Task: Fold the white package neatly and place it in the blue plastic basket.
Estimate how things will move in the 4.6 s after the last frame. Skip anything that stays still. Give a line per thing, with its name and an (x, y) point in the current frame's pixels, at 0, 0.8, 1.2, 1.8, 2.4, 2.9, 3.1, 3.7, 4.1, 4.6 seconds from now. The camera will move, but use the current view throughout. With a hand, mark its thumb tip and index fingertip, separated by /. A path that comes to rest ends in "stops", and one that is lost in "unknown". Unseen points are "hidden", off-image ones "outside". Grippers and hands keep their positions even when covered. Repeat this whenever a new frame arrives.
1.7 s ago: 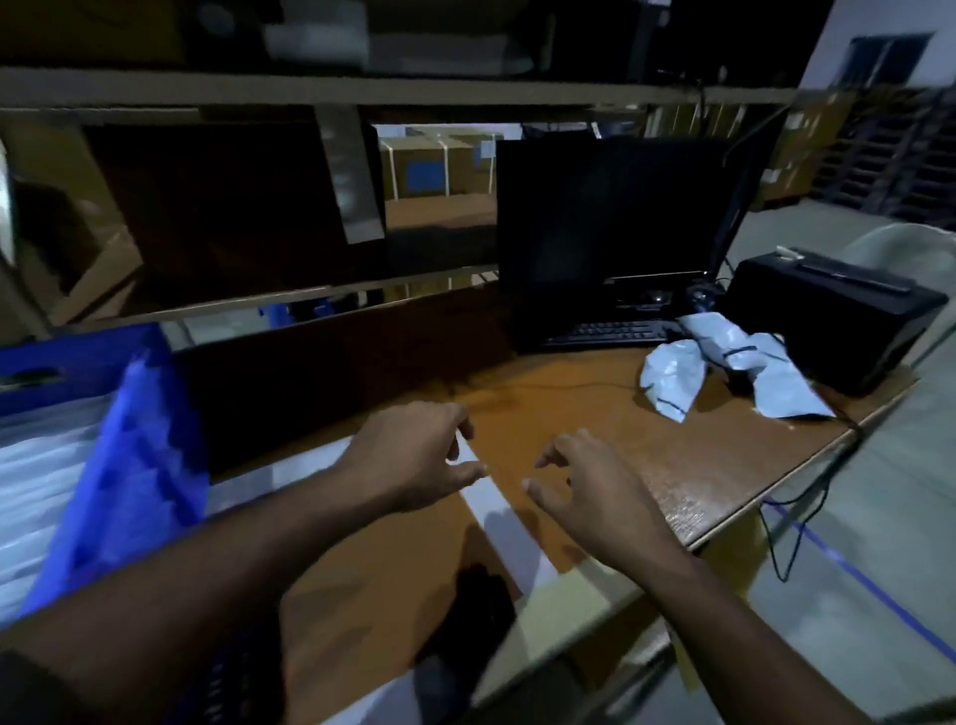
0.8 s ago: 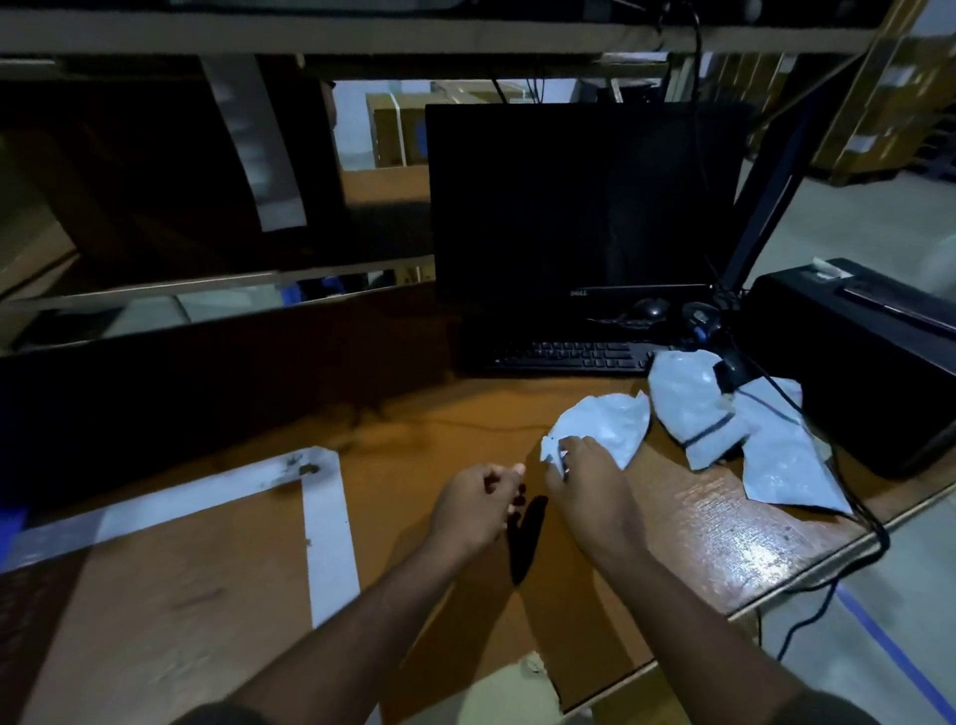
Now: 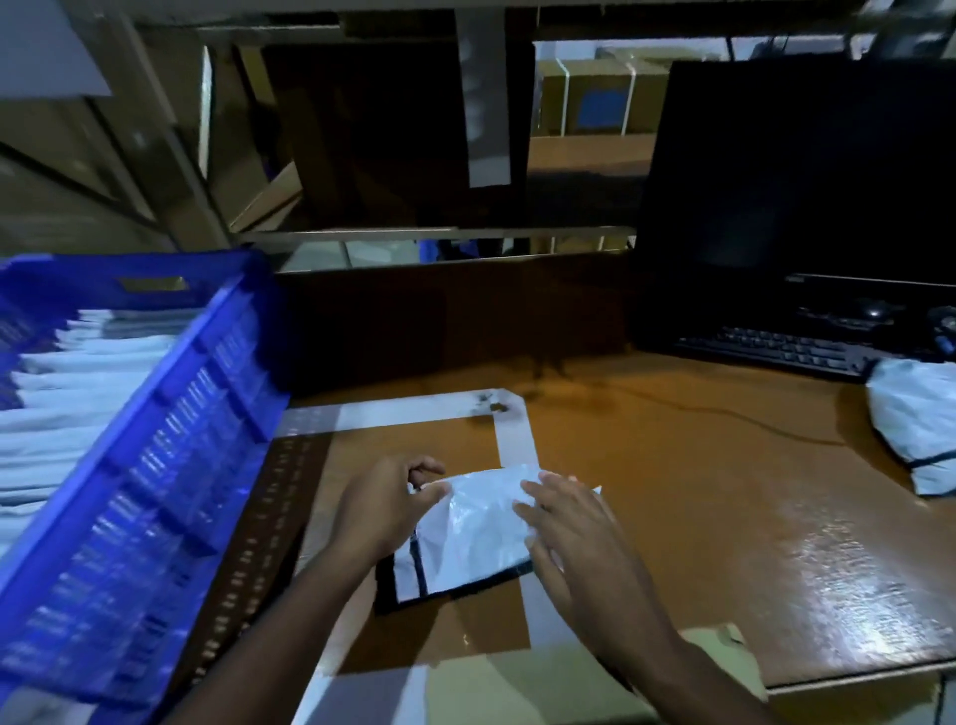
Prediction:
white plastic package: (478, 528) (453, 509) (471, 509) (451, 498) (459, 506) (463, 516) (462, 514) (455, 520) (462, 515) (466, 521)
left hand: (453, 477)/(443, 470) (490, 526)/(479, 462) (493, 534)/(479, 467) (459, 512)/(440, 449) (465, 517)/(444, 467) (450, 540)/(448, 484) (453, 536)/(450, 479) (454, 524)/(449, 468) (455, 558)/(457, 509) (458, 562)/(458, 513)
right hand: (532, 534)/(511, 504) (526, 474)/(526, 479) (560, 449)/(560, 446) (483, 523)/(492, 464) (481, 528)/(491, 473) (489, 539)/(484, 511) (488, 540)/(484, 508) (472, 533)/(469, 481) (484, 529)/(477, 533) (488, 555)/(479, 527)

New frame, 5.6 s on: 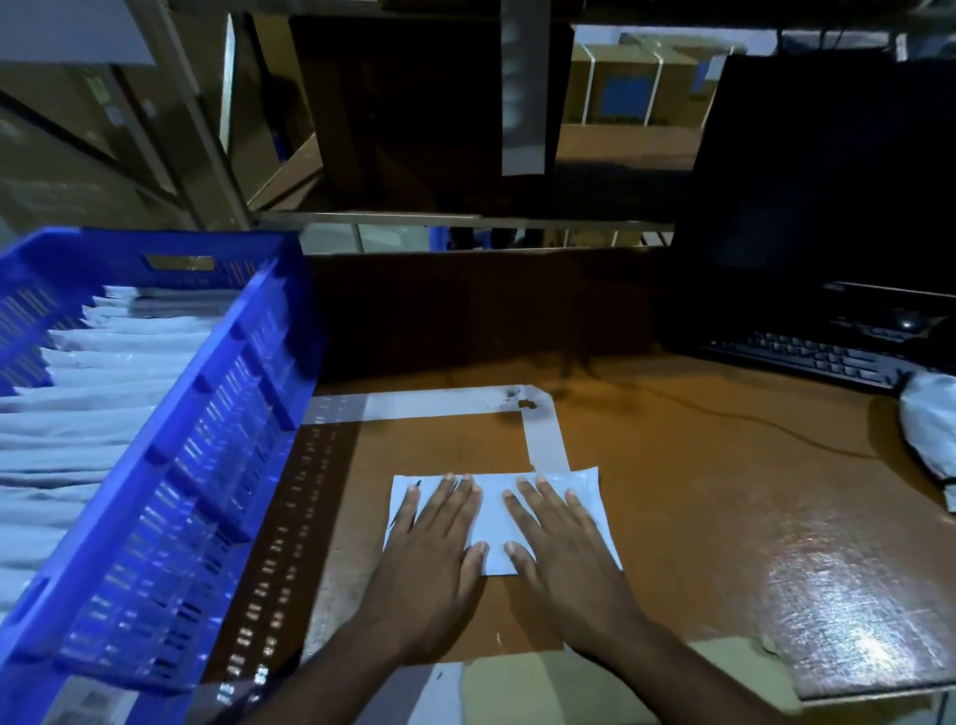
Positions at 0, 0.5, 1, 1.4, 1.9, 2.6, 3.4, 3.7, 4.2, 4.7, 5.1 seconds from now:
white plastic package: (499, 522) (502, 527) (492, 518) (490, 517) (490, 515) (496, 524) (498, 512) (508, 511) (516, 530) stops
left hand: (481, 535)/(475, 482) (483, 546)/(454, 478) (478, 538)/(458, 471) (493, 573)/(489, 512) (483, 530)/(496, 514) (459, 529)/(428, 465) (423, 546)/(432, 512) (440, 495)/(414, 437) (505, 544)/(486, 485) (499, 554)/(485, 486) (494, 556)/(457, 485)
right hand: (508, 534)/(505, 483) (529, 550)/(552, 480) (523, 524)/(531, 476) (517, 555)/(489, 520) (508, 515)/(495, 511) (531, 531)/(570, 465) (577, 527)/(561, 502) (593, 451)/(597, 426) (515, 528)/(524, 500) (513, 539)/(519, 481) (551, 545)/(585, 479)

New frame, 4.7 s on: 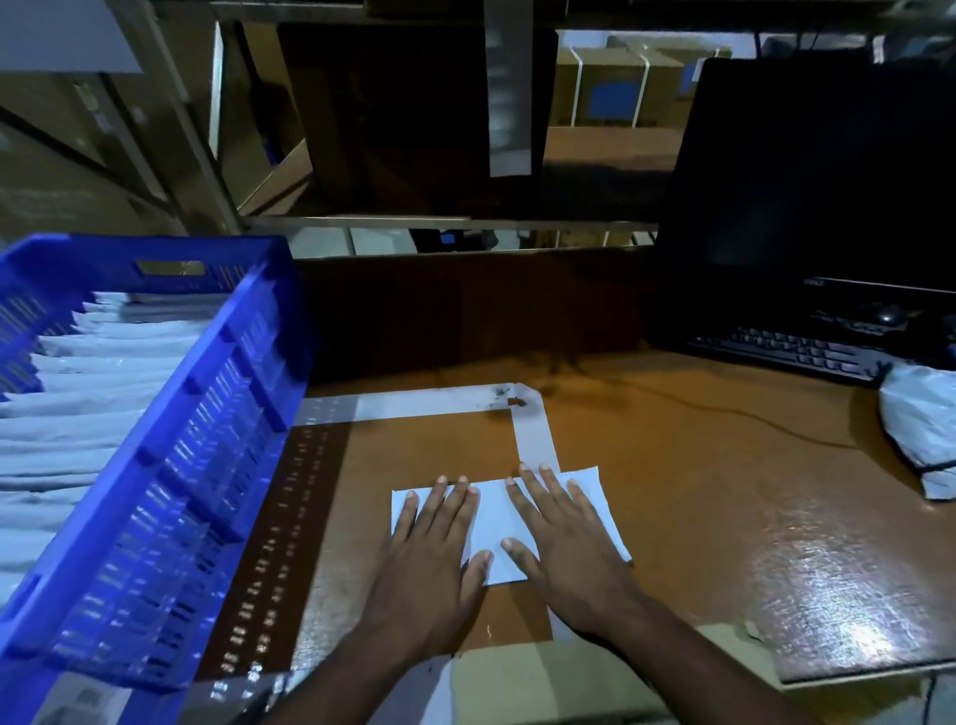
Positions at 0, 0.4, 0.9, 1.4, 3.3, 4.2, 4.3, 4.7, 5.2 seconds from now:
white plastic package: (505, 531) (506, 532) (504, 533) (486, 547) outside outside outside outside outside
left hand: (488, 548)/(475, 484) (484, 551)/(448, 483) (489, 546)/(462, 477) (451, 539)/(440, 476) unknown
right hand: (503, 535)/(509, 478) (540, 540)/(574, 474) (496, 539)/(521, 481) (529, 528)/(549, 468) outside outside outside outside (6, 637)/outside

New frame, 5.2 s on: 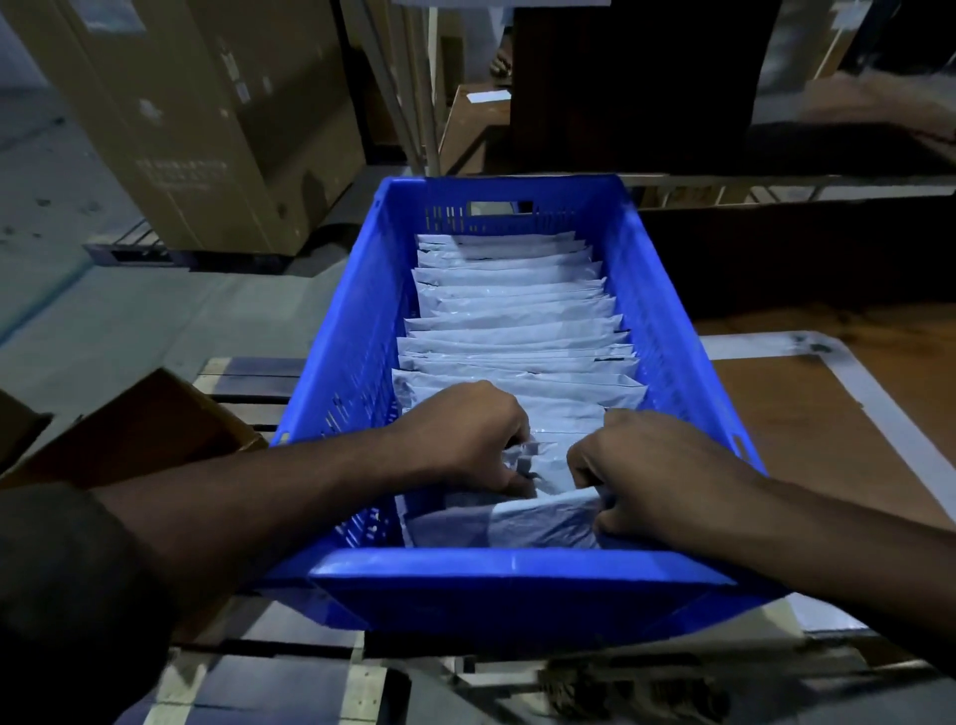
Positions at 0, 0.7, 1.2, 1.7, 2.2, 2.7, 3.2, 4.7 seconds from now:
white plastic package: (505, 523) (523, 527) (521, 524) (523, 532) (527, 525) (532, 530) hidden hidden
left hand: (538, 481)/(508, 454) (481, 513)/(501, 462) (483, 517)/(486, 444) (472, 542)/(471, 460) (473, 537)/(463, 475) (567, 434)/(542, 377) (902, 401)/(875, 348) outside
right hand: (596, 516)/(608, 489) (611, 501)/(582, 451) (603, 468)/(581, 438) (609, 464)/(590, 446) (618, 493)/(612, 470) (603, 447)/(628, 410) (861, 444)/(888, 430) outside

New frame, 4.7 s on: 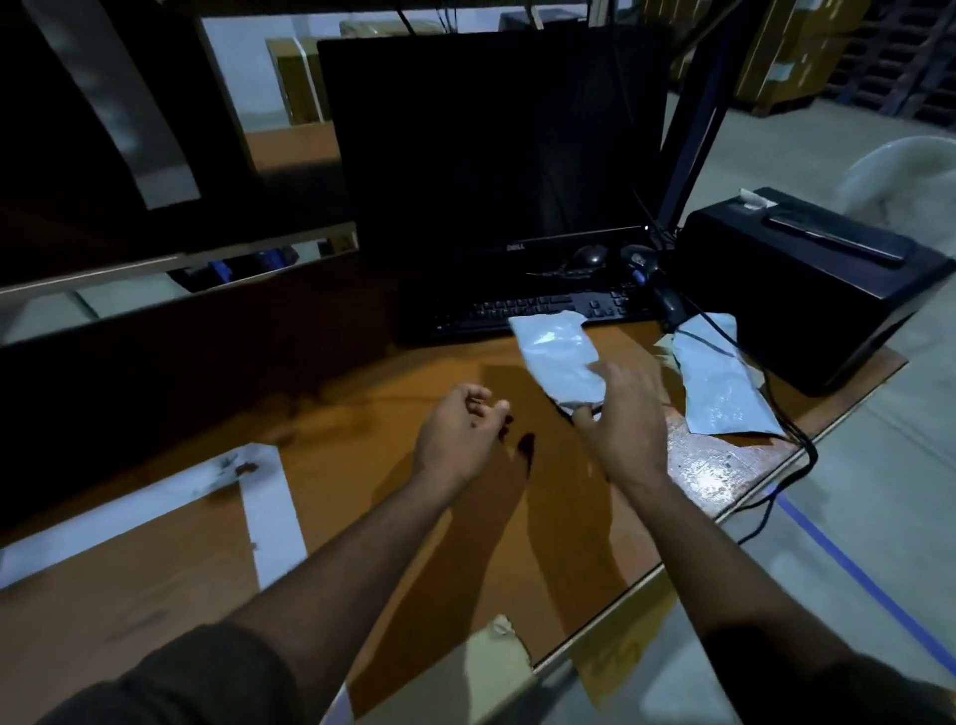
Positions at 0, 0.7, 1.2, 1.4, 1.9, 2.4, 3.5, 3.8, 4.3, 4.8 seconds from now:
white plastic package: (559, 359) outside outside outside outside outside outside outside outside outside
left hand: (503, 397)/(487, 393) (75, 686)/(31, 722) (144, 713)/(155, 626) (159, 691)/(175, 597) (148, 691)/(178, 594) (134, 684)/(153, 605) (163, 678)/(179, 606) (128, 667)/(137, 600) (138, 692)/(144, 611) (143, 691)/(170, 664)
right hand: (577, 410)/(590, 371) (297, 631)/(253, 572) (178, 720)/(189, 631) (200, 688)/(221, 604) (217, 666)/(229, 595) (169, 679)/(219, 608) (161, 693)/(207, 590) (229, 638)/(231, 569) (248, 651)/(274, 570) (224, 668)/(190, 643)

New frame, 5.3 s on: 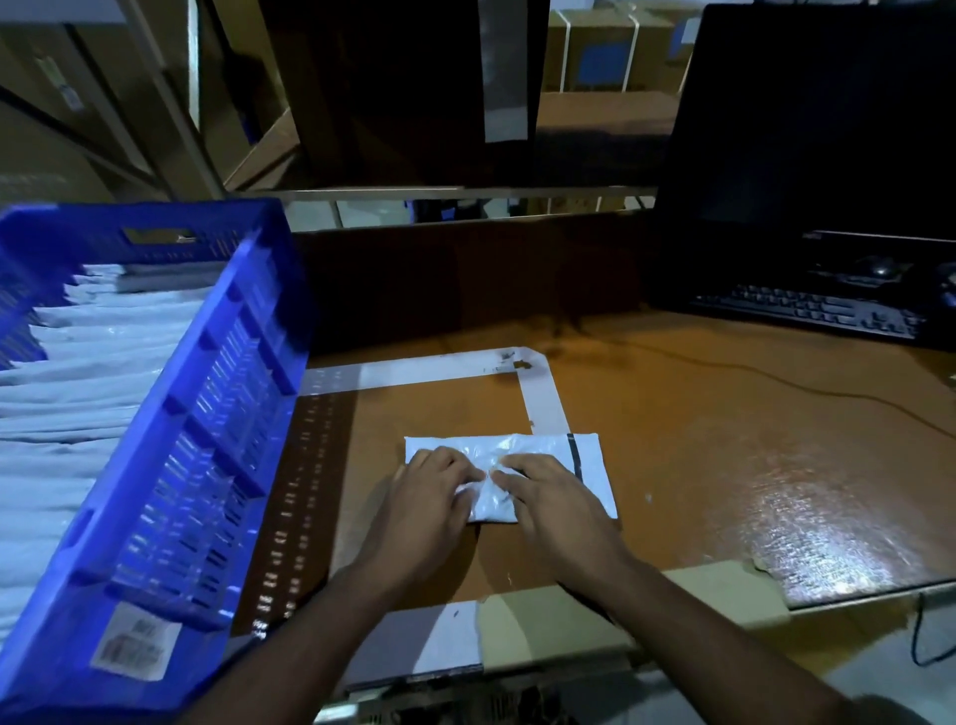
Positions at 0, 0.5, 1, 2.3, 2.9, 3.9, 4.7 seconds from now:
left hand: (469, 487)/(481, 482) (470, 480)/(463, 455) (466, 483)/(451, 433) (503, 489)/(493, 441) (503, 489)/(491, 433) (510, 533)/(496, 466) (494, 487)/(484, 438)
right hand: (519, 502)/(496, 477) (539, 486)/(538, 445) (536, 487)/(536, 436) (509, 484)/(519, 452) (513, 487)/(519, 435) (518, 513)/(515, 456) (537, 487)/(548, 433)

